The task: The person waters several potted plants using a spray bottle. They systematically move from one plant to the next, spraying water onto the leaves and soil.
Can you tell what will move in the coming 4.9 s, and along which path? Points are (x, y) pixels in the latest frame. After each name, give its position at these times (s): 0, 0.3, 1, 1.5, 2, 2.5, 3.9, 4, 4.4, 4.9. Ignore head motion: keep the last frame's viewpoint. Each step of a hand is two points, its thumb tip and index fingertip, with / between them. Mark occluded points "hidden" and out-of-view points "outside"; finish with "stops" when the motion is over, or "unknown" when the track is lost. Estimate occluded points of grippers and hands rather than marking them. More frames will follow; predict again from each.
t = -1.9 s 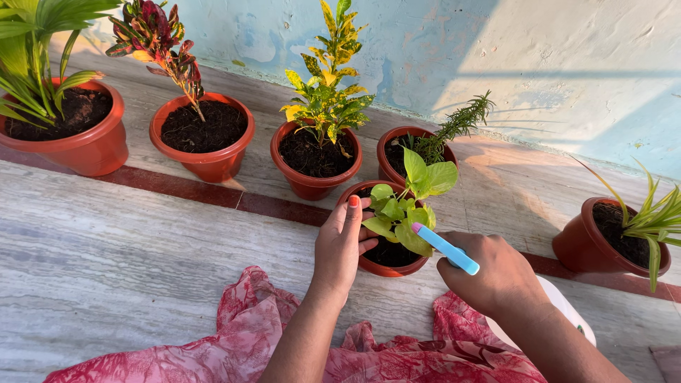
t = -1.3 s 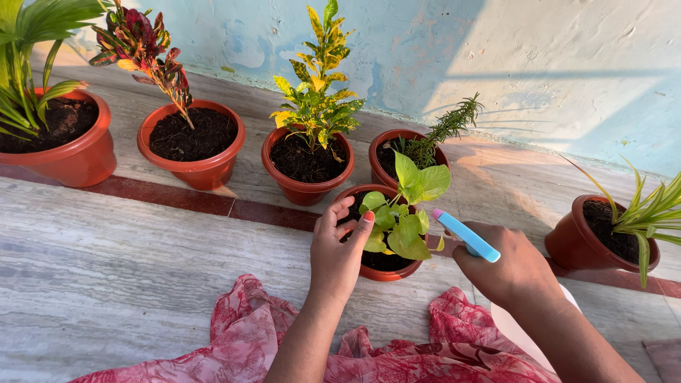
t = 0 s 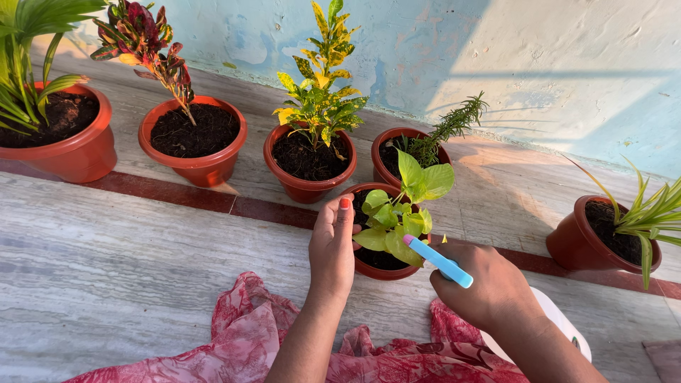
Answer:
white spray bottle with blue trigger head: (449, 269) (439, 270) (458, 277) (471, 283) (480, 277) (459, 285) (433, 294) (433, 293) (433, 293) (429, 289)
left hand: (344, 202)/(352, 200) (338, 203)/(351, 196) (341, 200)/(354, 197) (342, 200)/(355, 196) (335, 200)/(351, 195) (336, 199)/(351, 196) (348, 230)/(340, 224) (346, 231)/(340, 226) (357, 246)/(357, 236) (379, 251)/(371, 249)
right hand: (443, 276)/(435, 262) (432, 275)/(435, 274) (450, 286)/(457, 285) (461, 288)/(463, 285) (465, 285)/(475, 285) (453, 289)/(447, 266) (429, 290)/(422, 264) stops

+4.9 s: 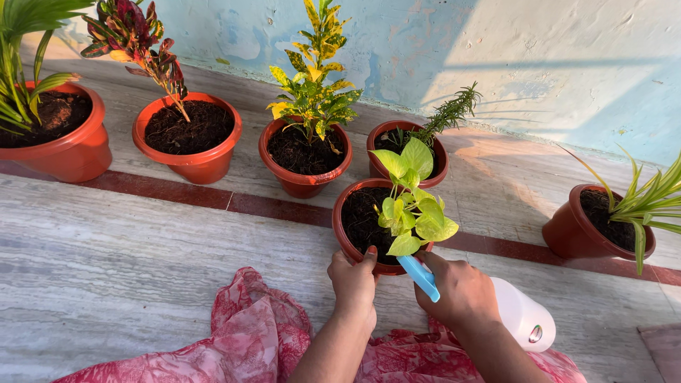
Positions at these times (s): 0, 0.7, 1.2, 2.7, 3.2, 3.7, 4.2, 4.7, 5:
white spray bottle with blue trigger head: (425, 282) (422, 279) (417, 278) (436, 266) (443, 266) (439, 265) (438, 271) (444, 277) (447, 278)
left hand: (374, 246)/(367, 244) (352, 236)/(331, 244) (337, 234)/(346, 236) (353, 250)/(352, 254) (360, 259)/(364, 264) (379, 260)/(379, 274) (379, 262)/(372, 271) (352, 247)/(340, 254) (354, 246)/(330, 245)
right hand: (423, 280)/(419, 258) (424, 282)/(419, 264) (421, 283)/(415, 269) (434, 264)/(436, 257) (438, 265)/(441, 249) (433, 263)/(437, 240) (432, 265)/(429, 246) (437, 271)/(434, 248) (438, 272)/(435, 246)

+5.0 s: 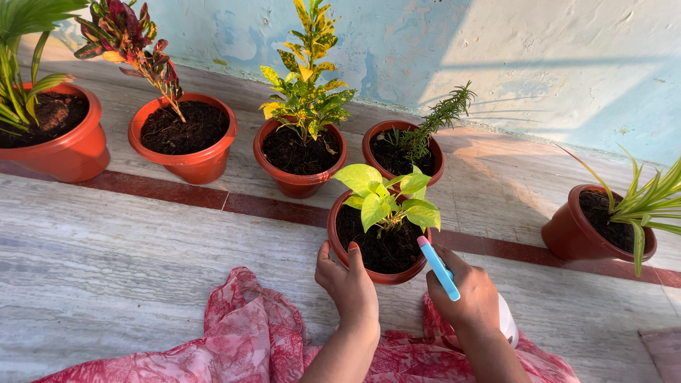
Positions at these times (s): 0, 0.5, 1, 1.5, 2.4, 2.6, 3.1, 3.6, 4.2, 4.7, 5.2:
white spray bottle with blue trigger head: (445, 278) (441, 278) (435, 283) (432, 284) (432, 289) (434, 288) (432, 289) (433, 287) (440, 283) (434, 277) (429, 278)
terracotta-colored pot with lime-green pothos: (379, 233) (378, 233) (373, 228) (371, 225) (370, 225) (367, 223) (369, 223) (374, 231) (371, 232) (363, 236) (361, 235)
left hand: (351, 245)/(327, 244) (346, 245)/(340, 242) (334, 228)/(332, 225) (327, 218)/(330, 210) (328, 221)/(331, 218) (332, 226)/(332, 221) (345, 241)/(344, 240) (375, 261)/(368, 275) (366, 259)/(343, 241) (321, 234)/(336, 246) (319, 230)/(334, 249)
right hand: (436, 272)/(433, 246) (432, 275)/(430, 248) (425, 280)/(422, 251) (425, 280)/(422, 255) (422, 284)/(421, 257) (425, 282)/(424, 257) (423, 283)/(421, 258) (425, 281)/(423, 255) (432, 278)/(430, 252) (420, 275)/(421, 250) (422, 278)/(419, 254)

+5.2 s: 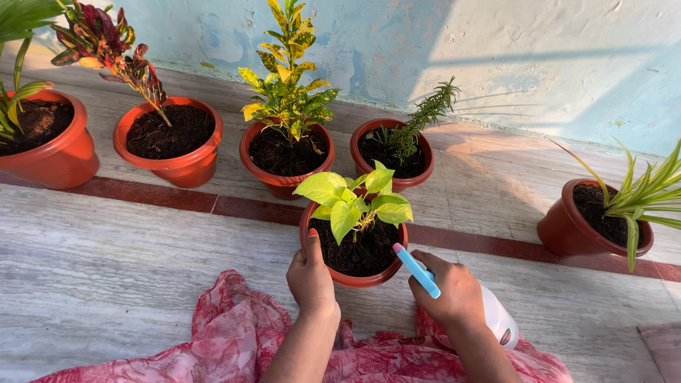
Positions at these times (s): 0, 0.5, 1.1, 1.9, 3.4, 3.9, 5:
white spray bottle with blue trigger head: (424, 278) (429, 278) (424, 293) (424, 295) (424, 295) (433, 290) (433, 288)
left hand: (311, 231)/(326, 251) (311, 226)/(326, 247) (311, 226)/(323, 249) (311, 226)/(324, 247) (331, 237)/(345, 250) (326, 222)/(329, 256) (389, 248)/(370, 227)
right hand: (415, 278)/(413, 253) (420, 276)/(416, 252) (414, 292)/(408, 260) (411, 291)/(407, 262) (411, 288)/(409, 259) (420, 284)/(418, 255) (423, 280)/(421, 252)

